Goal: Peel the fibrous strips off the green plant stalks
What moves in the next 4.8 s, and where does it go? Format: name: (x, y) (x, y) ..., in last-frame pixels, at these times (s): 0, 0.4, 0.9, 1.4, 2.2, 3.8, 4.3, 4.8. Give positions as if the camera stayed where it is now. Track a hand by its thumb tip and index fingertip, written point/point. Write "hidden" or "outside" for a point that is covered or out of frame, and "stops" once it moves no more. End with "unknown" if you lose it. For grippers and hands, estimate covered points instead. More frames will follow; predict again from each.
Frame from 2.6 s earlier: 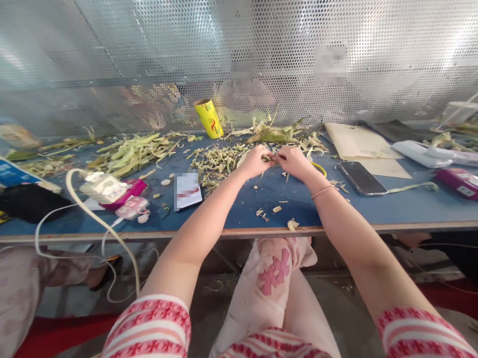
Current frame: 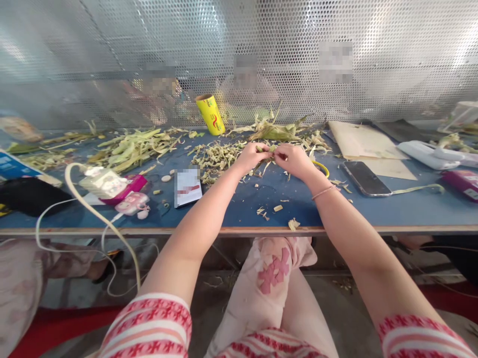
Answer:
right hand: (276, 156)/(279, 162) (278, 162)/(279, 166) (270, 155)/(269, 158) (276, 146)/(276, 143) (278, 150)/(276, 152) (273, 154)/(280, 152) (276, 155)/(281, 152) (276, 159)/(279, 157)

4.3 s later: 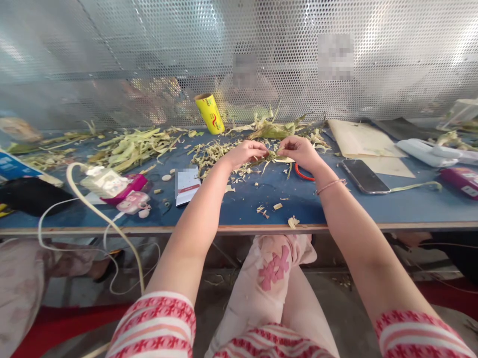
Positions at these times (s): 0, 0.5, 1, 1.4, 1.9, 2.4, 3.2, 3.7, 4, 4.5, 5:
left hand: (267, 155)/(269, 156) (266, 146)/(264, 151) (273, 157)/(273, 162) (271, 148)/(267, 147) (272, 153)/(271, 153) (268, 146)/(267, 151) (263, 134)/(267, 136) (267, 146)/(267, 147) (271, 146)/(272, 147) stops

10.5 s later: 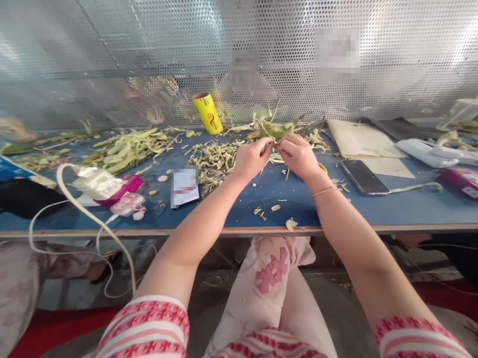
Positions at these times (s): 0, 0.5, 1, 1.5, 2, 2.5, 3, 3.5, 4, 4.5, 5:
right hand: (278, 145)/(278, 155) (277, 147)/(277, 156) (278, 146)/(278, 156) (277, 141)/(285, 144) (274, 144)/(285, 145) stops

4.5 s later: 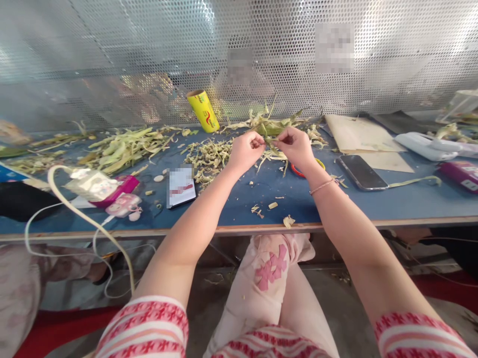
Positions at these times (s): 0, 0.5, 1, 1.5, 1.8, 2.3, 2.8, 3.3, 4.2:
left hand: (263, 147)/(263, 146) (264, 145)/(264, 146) (260, 142)/(261, 143) (260, 139)/(261, 140) (257, 142)/(264, 137) (262, 140)/(261, 140) stops

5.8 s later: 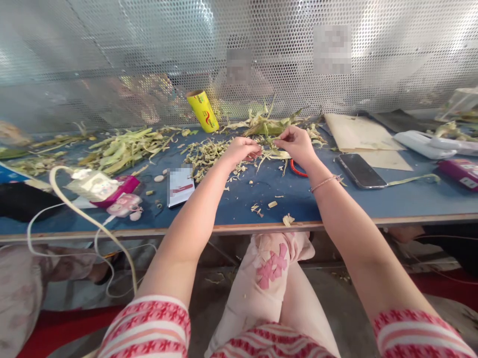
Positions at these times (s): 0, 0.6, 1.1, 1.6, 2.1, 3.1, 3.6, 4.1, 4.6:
left hand: (261, 147)/(261, 150) (257, 142)/(259, 144) (258, 141)/(256, 141) (254, 140)/(255, 141) (259, 140)/(260, 142) (265, 142)/(268, 144) (264, 145)/(270, 143) (266, 147)/(271, 143) (267, 149)/(273, 146)

